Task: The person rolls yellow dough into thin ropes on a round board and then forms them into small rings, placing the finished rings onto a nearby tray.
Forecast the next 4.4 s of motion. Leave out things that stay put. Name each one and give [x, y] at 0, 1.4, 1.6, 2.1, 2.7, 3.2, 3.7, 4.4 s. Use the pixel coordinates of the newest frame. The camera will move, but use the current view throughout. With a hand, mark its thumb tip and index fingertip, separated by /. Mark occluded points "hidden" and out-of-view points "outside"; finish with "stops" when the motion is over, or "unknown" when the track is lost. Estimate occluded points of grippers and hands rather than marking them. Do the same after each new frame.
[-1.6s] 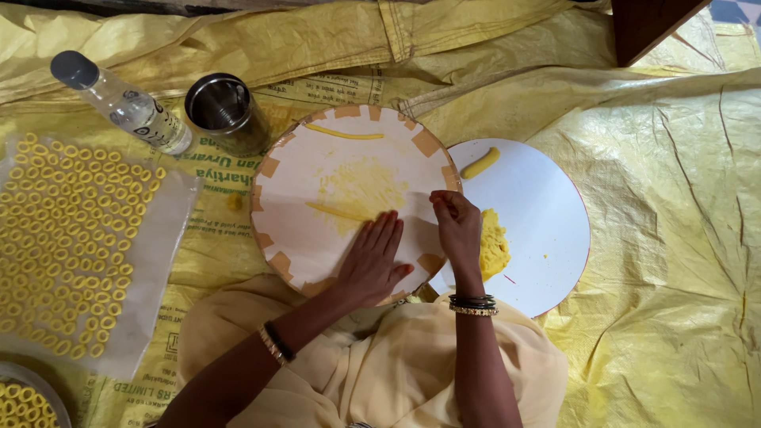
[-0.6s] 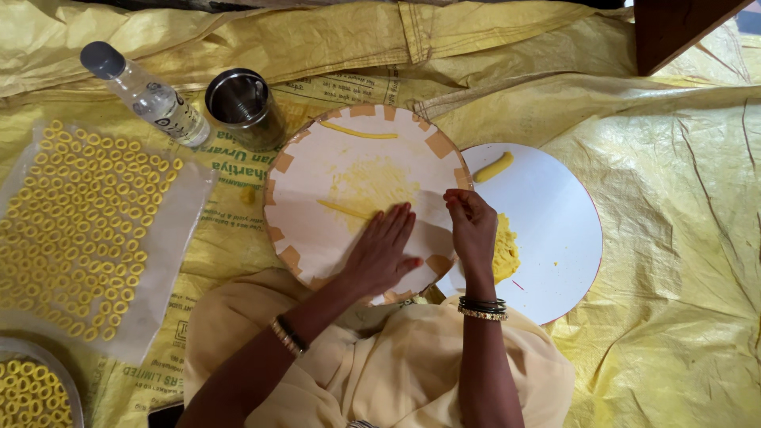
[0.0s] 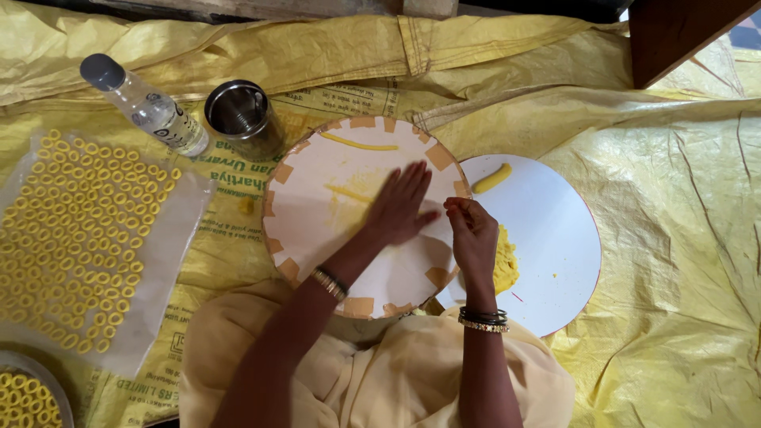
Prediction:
long thin yellow dough rope: [373, 201] [368, 225] [376, 195] [367, 232] [380, 195] [364, 238] [371, 189] [364, 225]
left hand: [439, 214]/[427, 170] [404, 258]/[388, 208] [420, 186]/[396, 143] [401, 273]/[382, 223] [419, 168]/[392, 130] [373, 276]/[353, 227] [393, 164]/[365, 127] [372, 219]/[352, 176]
right hand: [453, 205]/[450, 202] [438, 209]/[435, 205] [441, 209]/[439, 204] [437, 208]/[434, 203] stops

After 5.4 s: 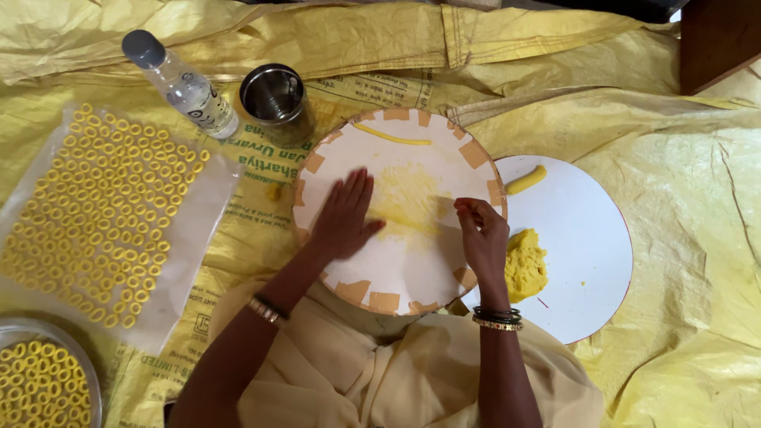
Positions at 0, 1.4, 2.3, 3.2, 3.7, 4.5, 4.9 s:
long thin yellow dough rope: [385, 216] [383, 176] [387, 187] [389, 198] [381, 224] [392, 201] [387, 236]
left hand: [383, 222]/[367, 177] [390, 146]/[366, 106] [413, 151]/[390, 110] [445, 180]/[426, 137] [437, 250]/[431, 202] [478, 194]/[462, 148] [469, 275]/[457, 226]
right hand: [463, 207]/[459, 202] [460, 209]/[458, 203] [459, 207]/[456, 202] [471, 203]/[468, 197] [481, 199]/[477, 194] [491, 198]/[487, 192] [493, 198]/[489, 192]

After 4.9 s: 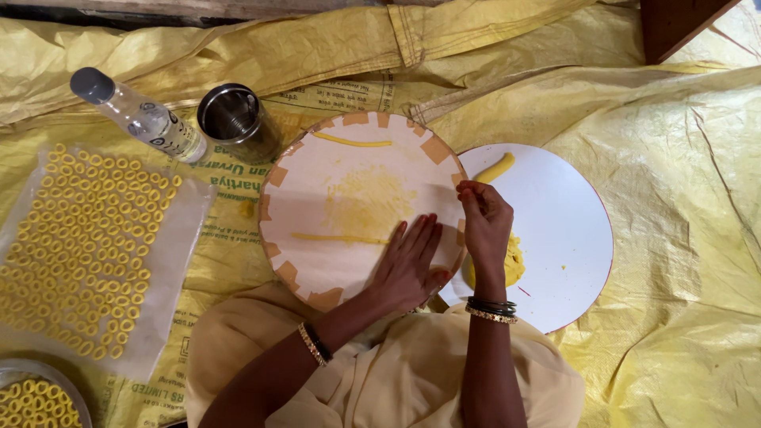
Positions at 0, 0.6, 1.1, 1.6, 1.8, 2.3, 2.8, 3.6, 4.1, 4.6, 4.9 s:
long thin yellow dough rope: [366, 240] [371, 210] [373, 228] [377, 195] [374, 226] [380, 192] [373, 222] [376, 211] [371, 233] [381, 210] [381, 206]
left hand: [451, 271]/[436, 223] [460, 208]/[441, 162] [459, 243]/[445, 192] [437, 196]/[416, 152] [429, 266]/[412, 216] [442, 183]/[424, 140] [401, 253]/[388, 205] [400, 176]/[371, 141] [392, 239]/[376, 194] [408, 180]/[385, 136] [406, 175]/[384, 133]

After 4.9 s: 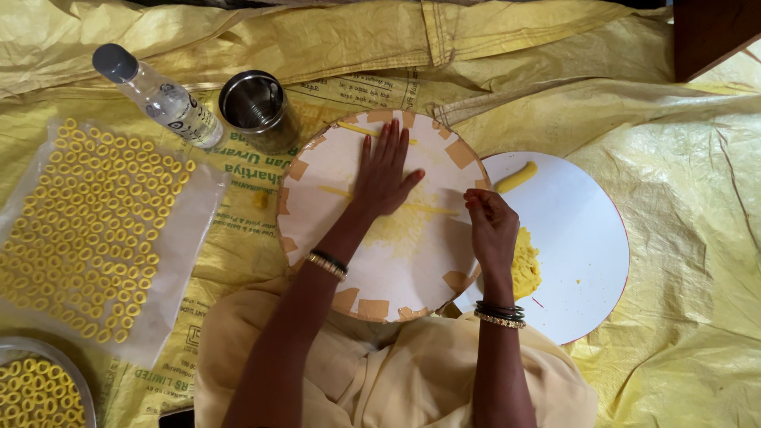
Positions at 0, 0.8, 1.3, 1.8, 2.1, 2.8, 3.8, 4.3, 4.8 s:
long thin yellow dough rope: [395, 203] [393, 203] [384, 239] [396, 206] [394, 215] [390, 201] [392, 190] [389, 234] [393, 191]
left hand: [423, 174]/[403, 130] [398, 158]/[375, 114] [382, 239]/[370, 191] [382, 152]/[357, 109] [377, 186]/[358, 139] [380, 143]/[354, 101] [412, 156]/[391, 113] [411, 272]/[401, 220] [450, 179]/[429, 135]

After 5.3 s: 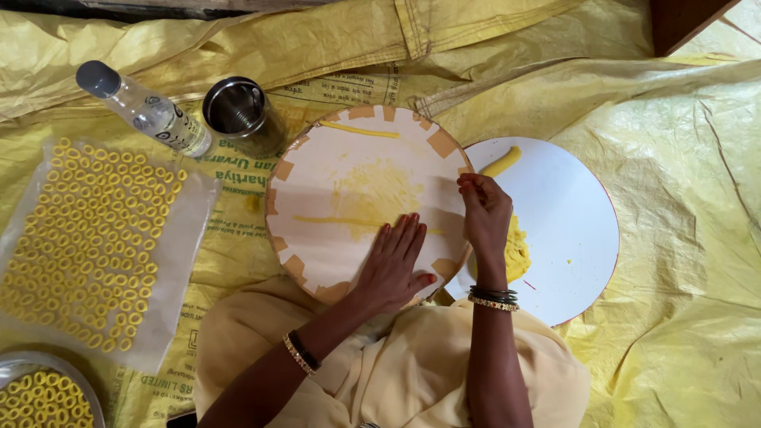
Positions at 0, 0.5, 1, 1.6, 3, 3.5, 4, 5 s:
long thin yellow dough rope: [379, 225] [383, 182] [380, 219] [383, 202] [377, 187] stops
left hand: [436, 276]/[420, 224] [467, 181]/[446, 136] [461, 274]/[446, 221] [473, 231]/[452, 182] unknown
right hand: [466, 183]/[464, 179] [476, 180]/[471, 176] [484, 179]/[480, 173] [483, 180]/[478, 174] [476, 196]/[471, 191] [456, 248]/[449, 241] [477, 354]/[472, 343] [374, 177]/[375, 159]

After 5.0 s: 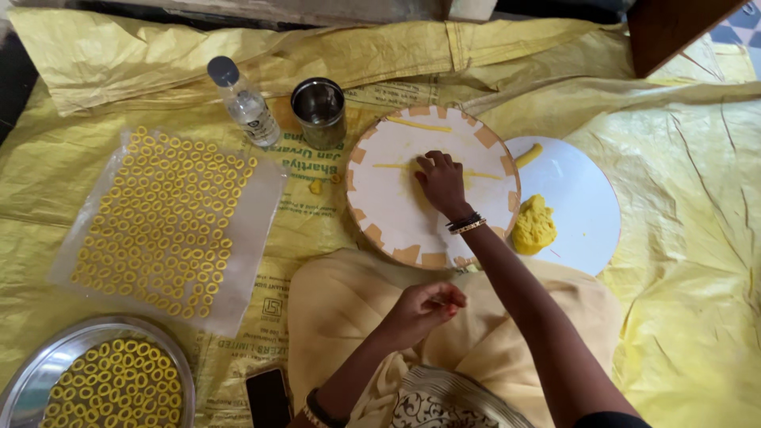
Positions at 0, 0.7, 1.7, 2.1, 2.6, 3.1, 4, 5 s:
long thin yellow dough rope: [436, 170] [426, 177] [426, 208] [426, 198] [436, 198] [446, 200] [451, 206] [453, 206]
small yellow dough ring: hidden hidden hidden hidden hidden hidden [409, 183] [391, 189]
left hand: [456, 313]/[462, 304] [383, 225]/[381, 216] [405, 201]/[410, 200] [397, 187]/[398, 178] [411, 193]/[413, 181] [418, 200]/[422, 194] [403, 190]/[405, 185] [393, 191]/[386, 181]
right hand: [414, 171]/[415, 156] [414, 180]/[414, 176] [427, 203]/[416, 194] [416, 204]/[409, 201] [421, 205]/[415, 209] [425, 203]/[424, 212] [440, 185]/[432, 193] [444, 186]/[437, 192]

